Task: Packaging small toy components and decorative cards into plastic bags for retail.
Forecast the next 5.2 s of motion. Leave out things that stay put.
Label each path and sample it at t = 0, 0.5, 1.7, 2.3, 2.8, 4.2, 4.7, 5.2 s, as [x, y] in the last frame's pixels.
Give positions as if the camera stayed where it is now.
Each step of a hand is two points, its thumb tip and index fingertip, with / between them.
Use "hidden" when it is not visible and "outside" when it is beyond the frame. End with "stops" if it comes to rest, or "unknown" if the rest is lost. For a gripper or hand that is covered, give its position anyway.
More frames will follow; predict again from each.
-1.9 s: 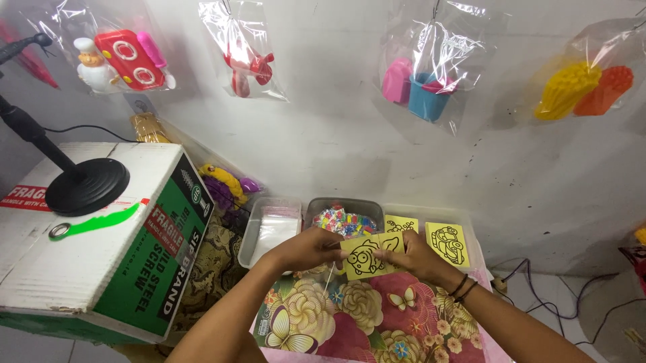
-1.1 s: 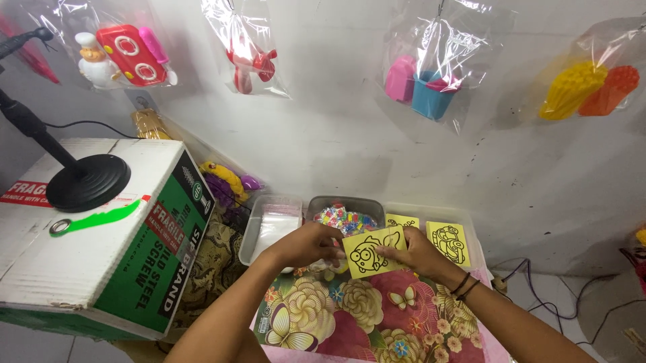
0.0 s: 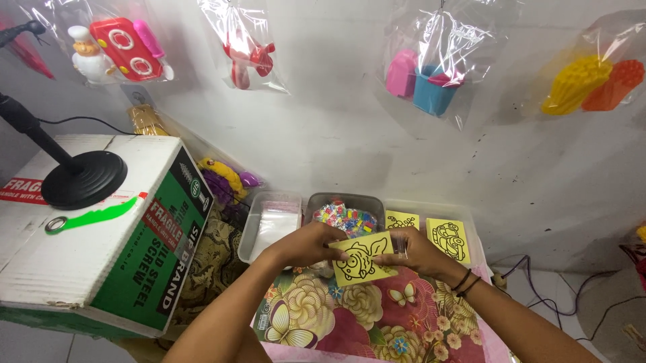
yellow fish picture card: [362, 258] [360, 261] [354, 260] [350, 261] [349, 261] [327, 230] stops
clear plastic bag: [371, 255] [371, 258] [367, 256] [366, 257] [366, 257] [341, 221] [340, 224] [342, 227]
left hand: [340, 259]/[351, 248] [342, 257]/[349, 247] [340, 259]/[347, 246] [341, 260]/[349, 244] [342, 260]/[350, 244] [319, 229]/[316, 215] [317, 233]/[316, 220] [318, 234]/[318, 222]
right hand: [374, 263]/[382, 262] [379, 260]/[391, 264] [375, 257]/[382, 261] [372, 259]/[380, 261] [371, 260]/[378, 263] [370, 254]/[363, 239] [372, 256]/[371, 249] [366, 252]/[369, 244]

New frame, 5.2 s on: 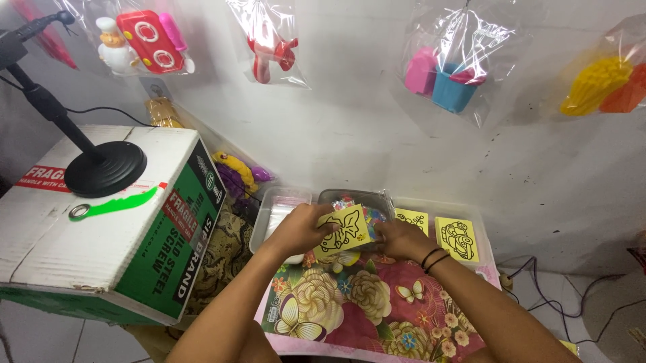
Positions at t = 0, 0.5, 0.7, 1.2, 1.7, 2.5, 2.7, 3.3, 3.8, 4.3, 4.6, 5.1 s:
yellow fish picture card: [342, 230] [347, 236] [350, 236] [353, 244] [358, 250] [364, 254] [365, 257] [362, 262] [358, 255] [353, 244] [356, 253] [355, 258]
clear plastic bag: [358, 223] [367, 230] [370, 231] [375, 240] [379, 245] [382, 249] [383, 250] [381, 254] [378, 249] [372, 238] [373, 245] [375, 250]
small strip of multicolored pieces: hidden [385, 226] [390, 228] [408, 232] [393, 239] [375, 238] [375, 241] [371, 244] [366, 237] [360, 226] [362, 236] [364, 241]
left hand: [335, 229]/[334, 217] [339, 233]/[341, 217] [342, 237]/[344, 218] [348, 241]/[349, 228] [354, 245]/[357, 235] [358, 250]/[363, 243] [359, 252]/[366, 243] [357, 254]/[366, 243] [354, 248]/[358, 241] [347, 239]/[345, 231] [350, 245]/[352, 241] [352, 250]/[354, 245]
right hand: [379, 249]/[382, 241] [392, 230]/[396, 226] [405, 227]/[404, 220] [414, 235]/[413, 226] [401, 240]/[405, 234] [385, 240]/[394, 219] [383, 242]/[385, 227] [383, 247]/[385, 242] [393, 234]/[406, 246] [400, 233]/[401, 237] [392, 238]/[378, 227] [387, 249]/[377, 235]

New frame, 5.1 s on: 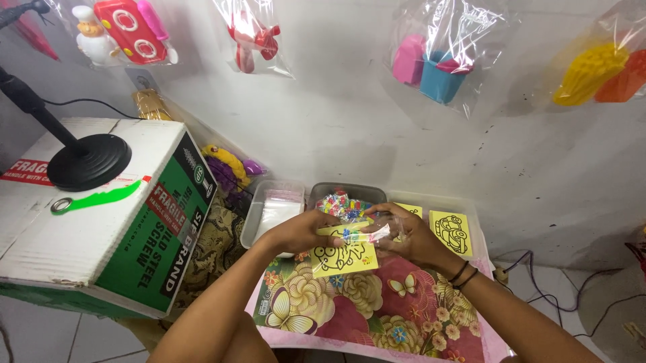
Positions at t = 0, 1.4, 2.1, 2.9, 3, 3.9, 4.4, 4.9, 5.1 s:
yellow fish picture card: [343, 253] [349, 242] [348, 254] [364, 253] [362, 254] [335, 212] [333, 214] [334, 218] [335, 220]
clear plastic bag: [363, 245] [367, 239] [367, 248] [379, 249] [378, 249] [349, 209] [348, 212] [349, 216] [351, 218]
small strip of multicolored pieces: [352, 236] [362, 229] [360, 242] [352, 235] [351, 235] [319, 199] [318, 203] [319, 207] [322, 208]
left hand: [340, 244]/[343, 240] [345, 239]/[346, 233] [344, 247]/[353, 233] [348, 246]/[350, 231] [347, 244]/[349, 230] [321, 209]/[318, 198] [318, 211]/[316, 201] [318, 216]/[316, 207] [320, 218]/[320, 208]
right hand: [376, 244]/[365, 230] [378, 223]/[375, 223] [371, 243]/[372, 224] [367, 242]/[367, 236] [367, 243]/[366, 236] [379, 200]/[368, 220] [329, 259]/[320, 246] [333, 254]/[322, 247] [335, 246]/[323, 236]

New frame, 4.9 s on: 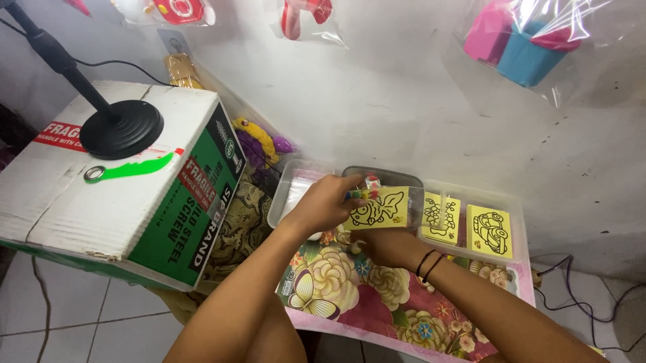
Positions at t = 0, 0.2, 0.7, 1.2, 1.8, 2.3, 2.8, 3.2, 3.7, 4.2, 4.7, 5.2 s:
yellow fish picture card: [378, 208] [380, 210] [385, 214] [384, 218] [370, 219] [391, 220] [386, 214] [383, 212] [384, 219] [385, 230] [387, 225] [383, 223]
clear plastic bag: [395, 208] [397, 210] [404, 214] [402, 217] [387, 214] [410, 213] [405, 209] [402, 208] [402, 214] [401, 225] [403, 222] [400, 219]
small strip of multicolored pieces: [362, 195] [365, 196] [368, 201] [364, 205] [349, 204] [367, 205] [362, 199] [361, 198] [364, 202] [366, 215] [370, 213] [365, 211]
left hand: [361, 204]/[359, 194] [363, 207]/[362, 196] [368, 212]/[365, 200] [365, 217]/[365, 203] [354, 216]/[348, 203] [377, 216]/[369, 205] [371, 212]/[363, 198] [367, 210]/[361, 198] [367, 212]/[363, 204] [369, 226]/[366, 212] [373, 234]/[370, 209] [370, 232]/[368, 205]
right hand: [365, 242]/[353, 233] [368, 235]/[355, 222] [360, 234]/[365, 242] [372, 231]/[382, 236] [410, 212]/[407, 216] [471, 187]/[466, 194] [437, 190]/[435, 197] [414, 202]/[414, 203] [414, 210]/[413, 203] [402, 226]/[396, 222] [407, 229]/[404, 221] [404, 230]/[398, 226]

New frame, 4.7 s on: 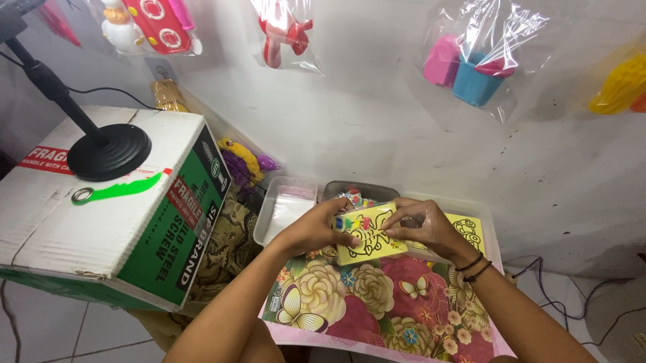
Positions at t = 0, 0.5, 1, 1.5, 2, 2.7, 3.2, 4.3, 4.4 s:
yellow fish picture card: [369, 234] [366, 232] [367, 234] [368, 221] [368, 204] [375, 221] [371, 215] [374, 225] [374, 226]
clear plastic bag: [384, 230] [381, 228] [382, 231] [382, 215] [376, 192] [375, 207] [371, 200] [374, 211] [373, 213]
small strip of multicolored pieces: [353, 223] [348, 222] [350, 220] [347, 211] [345, 201] [359, 236] [358, 229] [361, 238] [361, 239]
left hand: [356, 243]/[353, 220] [354, 241]/[351, 216] [355, 244]/[351, 218] [354, 232]/[347, 210] [363, 220]/[350, 202] [363, 229]/[362, 216] [362, 223]/[361, 210] [349, 199]/[342, 165] [350, 199]/[343, 165]
right hand: [388, 236]/[385, 229] [385, 237]/[380, 234] [388, 228]/[372, 222] [431, 180]/[402, 189] [379, 217]/[379, 215] [391, 222]/[396, 229] [396, 214]/[394, 207] [395, 222]/[395, 176] [395, 222]/[395, 176]

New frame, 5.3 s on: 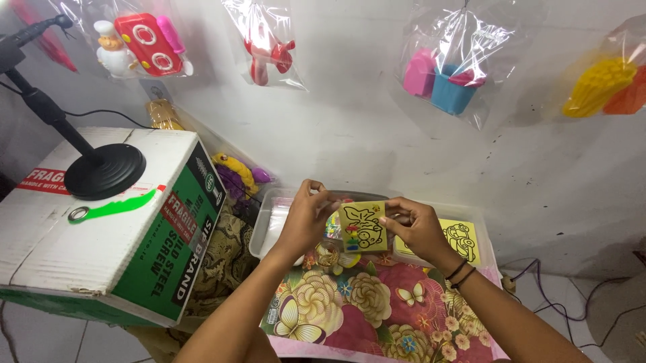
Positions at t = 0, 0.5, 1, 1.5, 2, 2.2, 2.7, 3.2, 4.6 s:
yellow fish picture card: [363, 226] [364, 230] [366, 237] [365, 239] [361, 242] [363, 243] [368, 224] [366, 226] [359, 219]
clear plastic bag: [361, 222] [362, 227] [364, 234] [363, 236] [360, 240] [362, 241] [367, 224] [366, 225] [359, 218]
small strip of multicolored pieces: [352, 240] [351, 243] [356, 252] [354, 255] [349, 256] [352, 257] [353, 235] [351, 231] [344, 221]
left hand: [337, 206]/[338, 206] [331, 208]/[339, 197] [338, 214]/[333, 219] [338, 208]/[334, 209] [337, 229]/[330, 231] [340, 228]/[334, 230] [351, 241]/[352, 179] [354, 240]/[355, 181] [357, 228]/[346, 180]
right hand: [384, 218]/[380, 206] [386, 215]/[386, 218] [387, 217]/[382, 221] [385, 219]/[383, 225] [380, 223]/[374, 219] [382, 220]/[376, 221] [389, 206]/[387, 211] [387, 208]/[386, 214] [376, 244]/[374, 198]

